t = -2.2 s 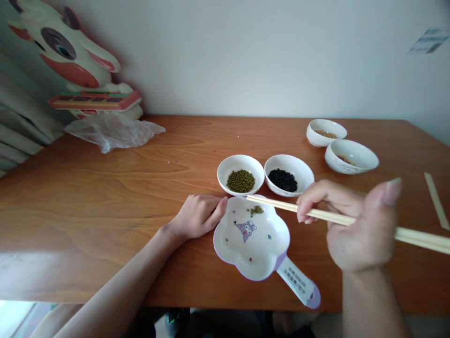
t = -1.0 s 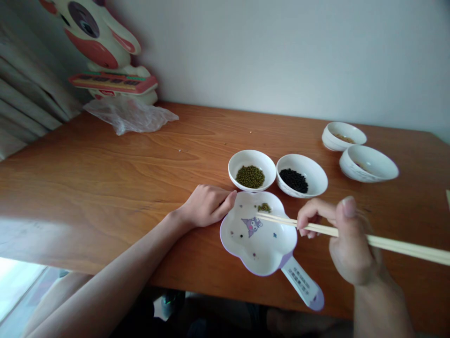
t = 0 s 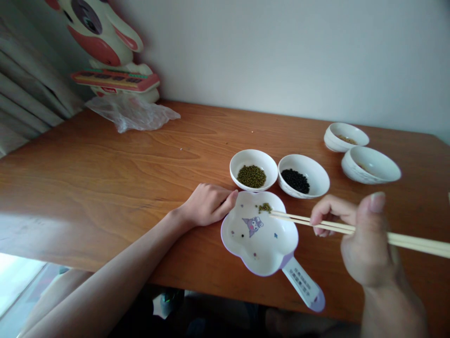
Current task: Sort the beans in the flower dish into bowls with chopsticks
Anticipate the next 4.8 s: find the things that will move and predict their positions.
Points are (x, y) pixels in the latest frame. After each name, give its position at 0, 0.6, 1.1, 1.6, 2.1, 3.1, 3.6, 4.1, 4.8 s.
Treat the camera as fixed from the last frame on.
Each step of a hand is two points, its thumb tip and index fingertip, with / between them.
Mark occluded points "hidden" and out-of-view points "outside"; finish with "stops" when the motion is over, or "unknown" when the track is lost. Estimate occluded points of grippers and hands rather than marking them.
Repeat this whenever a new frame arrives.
pair of wooden chopsticks: (361, 233) (361, 233) (362, 235) (358, 236) (357, 235) (359, 234) (374, 230) (380, 209) (346, 225)
right hand: (380, 203)/(316, 231) (371, 201)/(316, 233) (386, 202)/(317, 233) (367, 202)/(310, 234) (362, 202)/(309, 234) (364, 201)/(306, 232) (440, 199)/(332, 228) (437, 171)/(322, 198) (344, 193)/(299, 223)

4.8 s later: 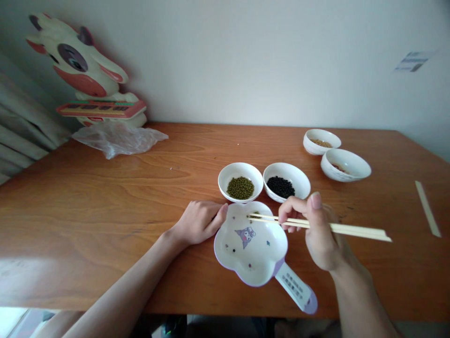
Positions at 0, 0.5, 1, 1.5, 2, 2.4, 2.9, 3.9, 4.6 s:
pair of wooden chopsticks: (321, 226) (317, 227) (319, 227) (315, 229) (324, 231) (336, 215) (333, 226) (326, 235) (324, 232)
right hand: (314, 198)/(284, 229) (311, 200)/(282, 231) (313, 198)/(282, 232) (309, 202)/(279, 234) (320, 201)/(284, 235) (346, 180)/(286, 211) (365, 199)/(302, 224) (328, 207)/(285, 234) (319, 204)/(285, 236)

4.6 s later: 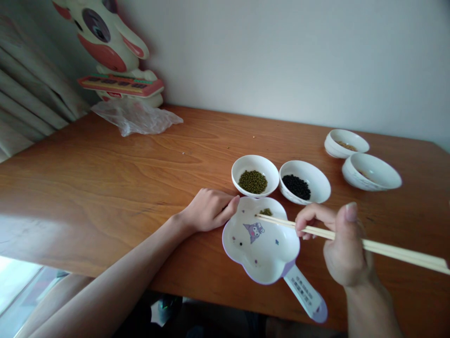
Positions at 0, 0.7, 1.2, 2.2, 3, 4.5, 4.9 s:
pair of wooden chopsticks: (352, 241) (347, 233) (343, 233) (347, 235) (348, 236) (380, 233) (383, 230)
right hand: (351, 210)/(300, 238) (343, 201)/(294, 229) (333, 200)/(292, 230) (342, 203)/(294, 232) (342, 206)/(295, 233) outside/(324, 224) (393, 190)/(313, 213)

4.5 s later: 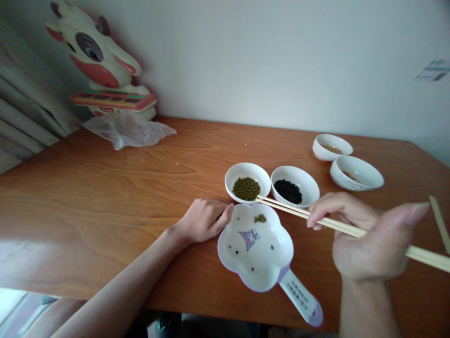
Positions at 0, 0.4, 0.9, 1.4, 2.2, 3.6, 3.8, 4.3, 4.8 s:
pair of wooden chopsticks: (359, 233) (362, 230) (371, 247) (356, 244) (363, 245) (364, 248) (361, 246) (352, 243) (352, 241)
right hand: (414, 206)/(312, 227) (366, 192)/(302, 217) (386, 215)/(313, 230) (353, 215)/(307, 241) (357, 214)/(310, 240) (372, 217)/(312, 244) (354, 215)/(308, 243) (345, 213)/(306, 243) (347, 211)/(306, 242)

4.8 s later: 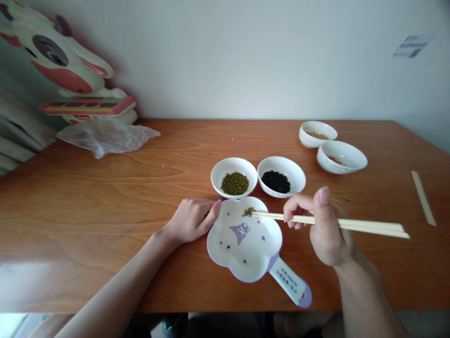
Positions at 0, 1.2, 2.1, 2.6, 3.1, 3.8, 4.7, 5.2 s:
pair of wooden chopsticks: (330, 223) (361, 212) (345, 264) (337, 274) (311, 259) (323, 257) (332, 264) (338, 285)
left hand: (220, 206)/(209, 221) (220, 206)/(209, 222) (220, 205)/(209, 221) (215, 204)/(207, 220) (204, 203)/(194, 220) (206, 208)/(196, 226) (215, 237)/(208, 256) (216, 239)/(206, 257)
right hand: (324, 194)/(291, 229) (440, 178)/(321, 211) (351, 233)/(303, 246) (334, 244)/(304, 258) (322, 246)/(298, 257) (324, 234)/(301, 247) (352, 243)/(314, 252) (366, 268)/(306, 263)

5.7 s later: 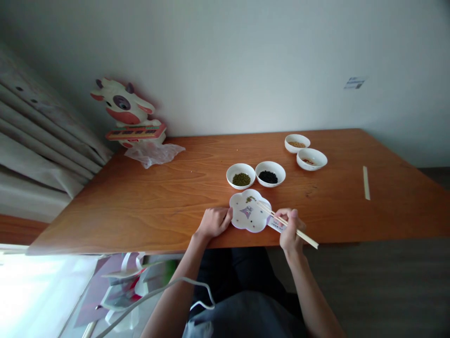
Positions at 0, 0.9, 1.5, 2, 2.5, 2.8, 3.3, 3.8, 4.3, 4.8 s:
pair of wooden chopsticks: (288, 224) (290, 224) (307, 208) (305, 210) (291, 221) (290, 222) (286, 186) (294, 194) (290, 191) (288, 192)
right hand: (294, 213)/(275, 218) (300, 213)/(276, 221) (334, 200)/(290, 202) (320, 196)/(287, 206) (291, 209)/(279, 217) (290, 210)/(277, 217) (283, 174)/(274, 195) (291, 184)/(279, 201) (281, 181)/(276, 200) (282, 180)/(273, 200)

